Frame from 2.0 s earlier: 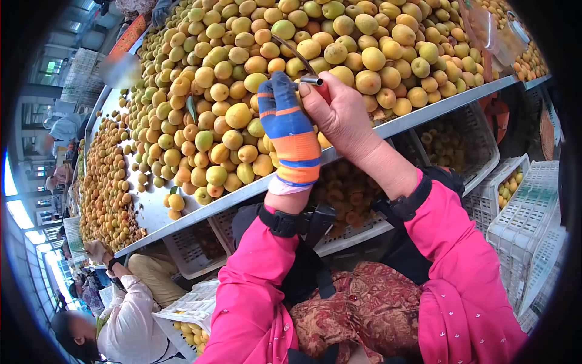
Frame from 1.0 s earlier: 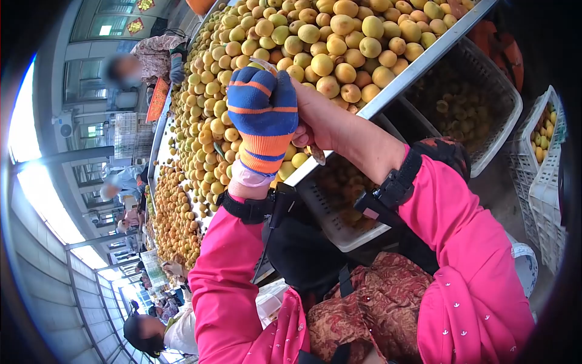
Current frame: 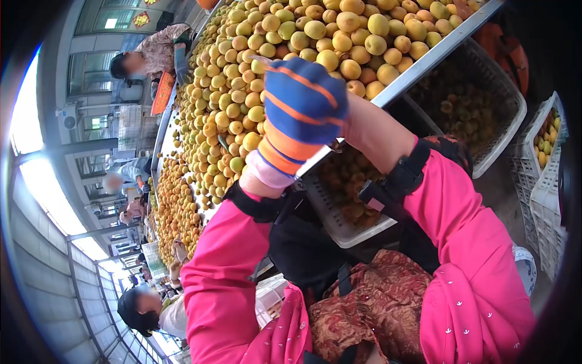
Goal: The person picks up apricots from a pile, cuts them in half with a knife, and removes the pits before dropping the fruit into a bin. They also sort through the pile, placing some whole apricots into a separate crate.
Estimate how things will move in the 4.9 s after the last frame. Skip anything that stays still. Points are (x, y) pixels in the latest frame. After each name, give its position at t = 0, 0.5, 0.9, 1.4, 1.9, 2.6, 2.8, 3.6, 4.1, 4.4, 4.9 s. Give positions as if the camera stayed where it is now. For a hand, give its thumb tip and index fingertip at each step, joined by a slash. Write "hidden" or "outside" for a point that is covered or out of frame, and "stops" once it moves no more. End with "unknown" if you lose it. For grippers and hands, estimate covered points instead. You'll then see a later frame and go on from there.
red-handled curved knife: (266, 62) (279, 78) (271, 79) (270, 99) (272, 85) (262, 109) (265, 110) (292, 50) (290, 57) (260, 85) (293, 45)
apricot half with pit: hidden (248, 106) (281, 122) (272, 135) (275, 135) (264, 132) (261, 121) (293, 122) (310, 124) (316, 129) (285, 119)
hollow apricot half: hidden (268, 97) (265, 105) (251, 115) (256, 115) (293, 179) hidden hidden hidden hidden hidden
left hand: (318, 70)/(312, 77) (227, 97)/(235, 91) (258, 102)/(273, 97) (251, 117)/(265, 111) (254, 116)/(268, 110) (240, 128)/(259, 115) (235, 128)/(257, 105) (269, 109)/(290, 104) (304, 115)/(305, 110) (321, 138)/(315, 118) (261, 112)/(286, 103)
right hand: (282, 61)/(288, 96) (274, 69)/(272, 96) (265, 88)/(275, 92) (263, 118)/(261, 104) (263, 97)/(273, 96) (255, 127)/(267, 129) (256, 128)/(264, 128) (279, 42)/(290, 74) (281, 48)/(295, 82) (243, 94)/(274, 109) (280, 52)/(290, 74)

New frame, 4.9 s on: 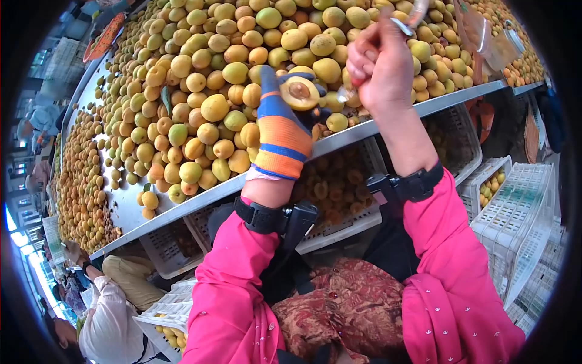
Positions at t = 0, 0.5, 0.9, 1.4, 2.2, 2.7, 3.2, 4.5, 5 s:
red-handled curved knife: (406, 27) (276, 86) (357, 26) (350, 44) (317, 48) (289, 64) (286, 75) (288, 93) (279, 94)
apricot half with pit: (299, 93) (285, 96) (273, 100) hidden hidden hidden hidden hidden hidden
whole yellow apricot: hidden hidden hidden hidden (289, 62) (217, 64) (215, 70) (255, 76) (255, 72)
left hand: (272, 70)/(308, 74) (271, 77)/(288, 75) (245, 87)/(280, 79) (265, 146)/(246, 132) (263, 62)/(273, 47) (203, 70)/(213, 45) (210, 75)/(212, 55) (240, 76)/(265, 67) (235, 77)/(265, 64)
right hand: (380, 19)/(367, 47) (276, 97)/(287, 84) (330, 31)/(343, 26) (328, 50)/(339, 46) (288, 64)/(298, 55) (286, 70)/(286, 83) (276, 87)/(287, 80) (277, 105)/(278, 98) (274, 102)/(276, 91)

